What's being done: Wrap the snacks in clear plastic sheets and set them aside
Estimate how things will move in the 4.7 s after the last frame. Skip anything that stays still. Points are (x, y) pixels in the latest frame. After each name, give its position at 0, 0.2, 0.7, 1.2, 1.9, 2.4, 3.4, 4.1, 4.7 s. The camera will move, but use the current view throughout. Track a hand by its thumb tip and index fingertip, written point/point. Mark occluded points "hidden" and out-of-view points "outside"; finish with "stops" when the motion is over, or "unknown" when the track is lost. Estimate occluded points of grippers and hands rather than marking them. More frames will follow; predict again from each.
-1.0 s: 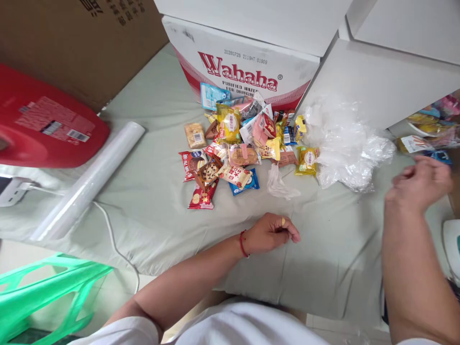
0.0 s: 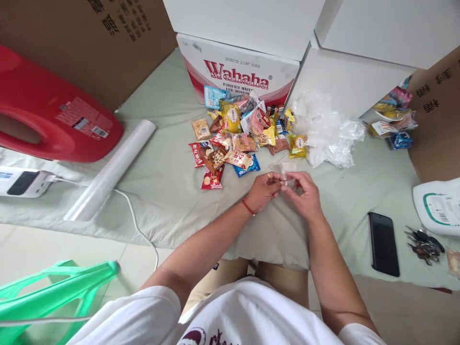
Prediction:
clear plastic sheet: (286, 174) (286, 174) (287, 172) (289, 173) (285, 179) (280, 212) (276, 231) (268, 215) (261, 227)
left hand: (290, 182)/(282, 180) (290, 182)/(283, 180) (286, 179)/(278, 171) (285, 175)/(279, 172) (291, 192)/(286, 189) (272, 226)/(267, 220) (260, 215)/(260, 225) (231, 200)/(231, 212) (234, 209)/(232, 229)
right hand: (284, 185)/(287, 174) (290, 179)/(289, 179) (291, 179)/(291, 179) (296, 175)/(298, 180) (295, 187)/(294, 187) (295, 214)/(294, 213) unknown

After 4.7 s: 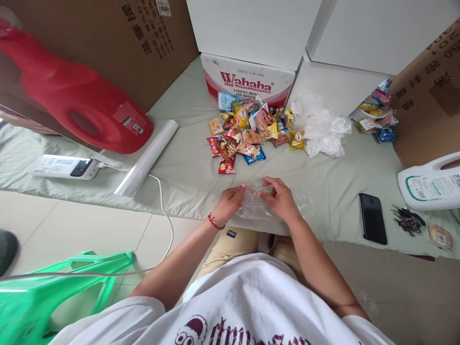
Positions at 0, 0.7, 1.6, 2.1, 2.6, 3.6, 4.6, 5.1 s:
clear plastic sheet: (267, 203) (262, 197) (269, 197) (278, 203) (267, 195) (278, 196) (271, 199) (271, 199)
cream and red snack packet: (249, 149) (249, 149) (249, 149) (249, 149) (249, 149) (249, 149) (271, 146) (279, 138)
left hand: (247, 184)/(245, 202) (243, 174)/(244, 186) (263, 171)/(258, 166) (266, 178)/(265, 181) (231, 170)/(228, 165) (259, 187)/(259, 173) stops
right hand: (259, 193)/(259, 184) (261, 195)/(254, 195) (296, 230)/(282, 227) (290, 185)/(291, 183) (301, 180)/(300, 187) (323, 202)/(327, 203) (272, 151)/(272, 143) (255, 145)/(248, 138)

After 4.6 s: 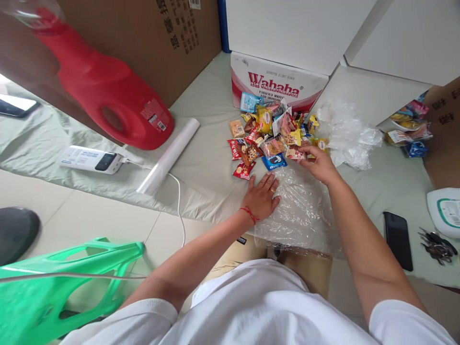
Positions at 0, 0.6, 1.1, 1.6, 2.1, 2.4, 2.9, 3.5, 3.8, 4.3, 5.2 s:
pink and tan snack packet: (272, 147) (269, 147) (306, 203) (295, 204) (293, 205) (291, 201) (292, 203) (292, 203) (292, 203) (292, 203) hidden
yellow snack packet with dark stripe: (293, 137) (293, 137) (293, 137) (293, 137) (293, 137) (293, 137) (293, 137) (295, 138) (310, 196) (300, 206) (316, 211)
cream and red snack packet: (295, 153) (304, 146) (318, 197) (302, 206) (296, 216) (292, 211) (305, 156) (315, 164) stops
left hand: (280, 196)/(280, 181) (280, 196)/(279, 180) (280, 196)/(279, 180) (280, 195)/(279, 180) (278, 192)/(278, 179) (281, 195)/(278, 179) (280, 195)/(278, 179) (280, 195)/(278, 179) (279, 195)/(279, 179) (280, 195)/(278, 179) (264, 189)/(270, 175)
right hand: (295, 159)/(295, 150) (277, 150)/(269, 142) (308, 207)/(302, 203) (302, 207)/(294, 197) (303, 217)/(289, 208) (296, 214)/(285, 204) (301, 158)/(302, 147) (302, 140)/(302, 139) (315, 186)/(316, 195) (297, 210)/(295, 193) (305, 248)/(299, 238)

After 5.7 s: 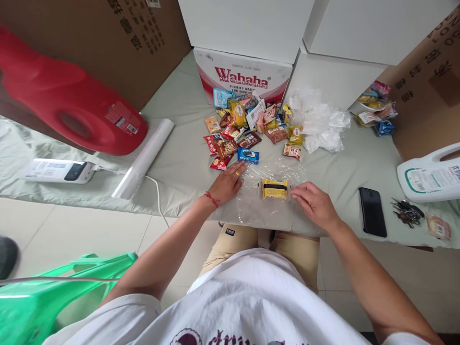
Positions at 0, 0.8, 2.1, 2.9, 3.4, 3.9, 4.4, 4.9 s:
clear plastic sheet: (272, 194) (272, 184) (274, 179) (277, 179) (277, 178) (282, 181) (283, 190) (282, 190)
left hand: (243, 180)/(248, 165) (266, 202)/(274, 194) (239, 167)/(239, 175) (236, 162)/(231, 166) (239, 175)/(236, 173) (275, 165)/(276, 148) (257, 178)/(265, 178) (254, 180)/(263, 180)
right hand: (296, 196)/(288, 195) (281, 180)/(280, 183) (263, 198)/(257, 185) (263, 199)/(257, 188) (264, 200)/(257, 187) (263, 201)/(257, 188) (263, 203)/(259, 185) (268, 198)/(256, 188)

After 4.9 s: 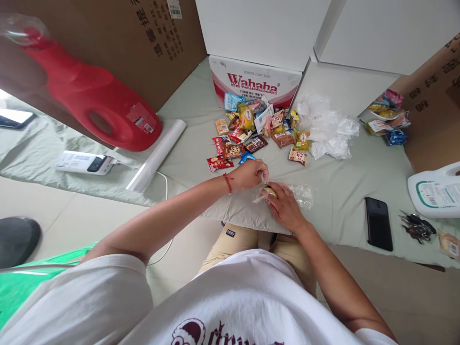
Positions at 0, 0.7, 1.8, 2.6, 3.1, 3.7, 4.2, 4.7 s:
yellow snack packet with dark stripe: (269, 192) (269, 192) (270, 191) (276, 191) stops
left hand: (257, 182)/(266, 183) (252, 189)/(246, 163) (262, 193)/(266, 194) (265, 207)/(266, 208) (264, 209)/(271, 206) (271, 211)/(282, 197) (271, 210)/(283, 198) (271, 208)/(286, 200)
right hand: (271, 201)/(259, 191) (272, 203)/(256, 193) (276, 199)/(265, 193) (296, 200)/(296, 186) (324, 199)/(317, 191) (312, 184)/(313, 187) (303, 189)/(306, 190) (294, 184)/(299, 189)

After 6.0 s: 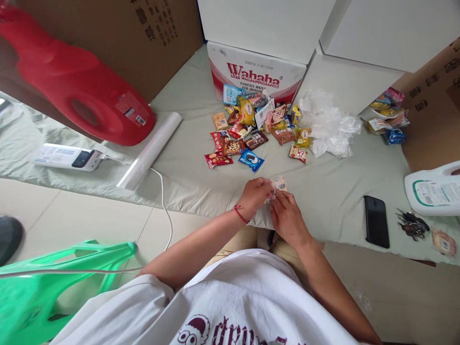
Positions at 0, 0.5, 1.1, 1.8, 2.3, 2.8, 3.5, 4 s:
clear plastic sheet: (276, 186) (276, 185) (276, 177) (380, 174) (382, 154) (385, 132) stops
yellow snack packet with dark stripe: (277, 187) (274, 186) (275, 178) (378, 174) (382, 154) (385, 132) stops
clear plastic sheet: hidden hidden hidden hidden hidden hidden (321, 143) (300, 153)
left hand: (272, 188)/(275, 189) (283, 206)/(280, 184) (280, 180)/(279, 178) (310, 186)/(311, 181) (309, 193)/(311, 193) (307, 183)/(310, 185) (305, 171)/(301, 174) (298, 157)/(294, 165)
right hand: (273, 208)/(265, 195) (303, 198)/(300, 189) (301, 192)/(296, 182) (385, 159)/(388, 164) unknown

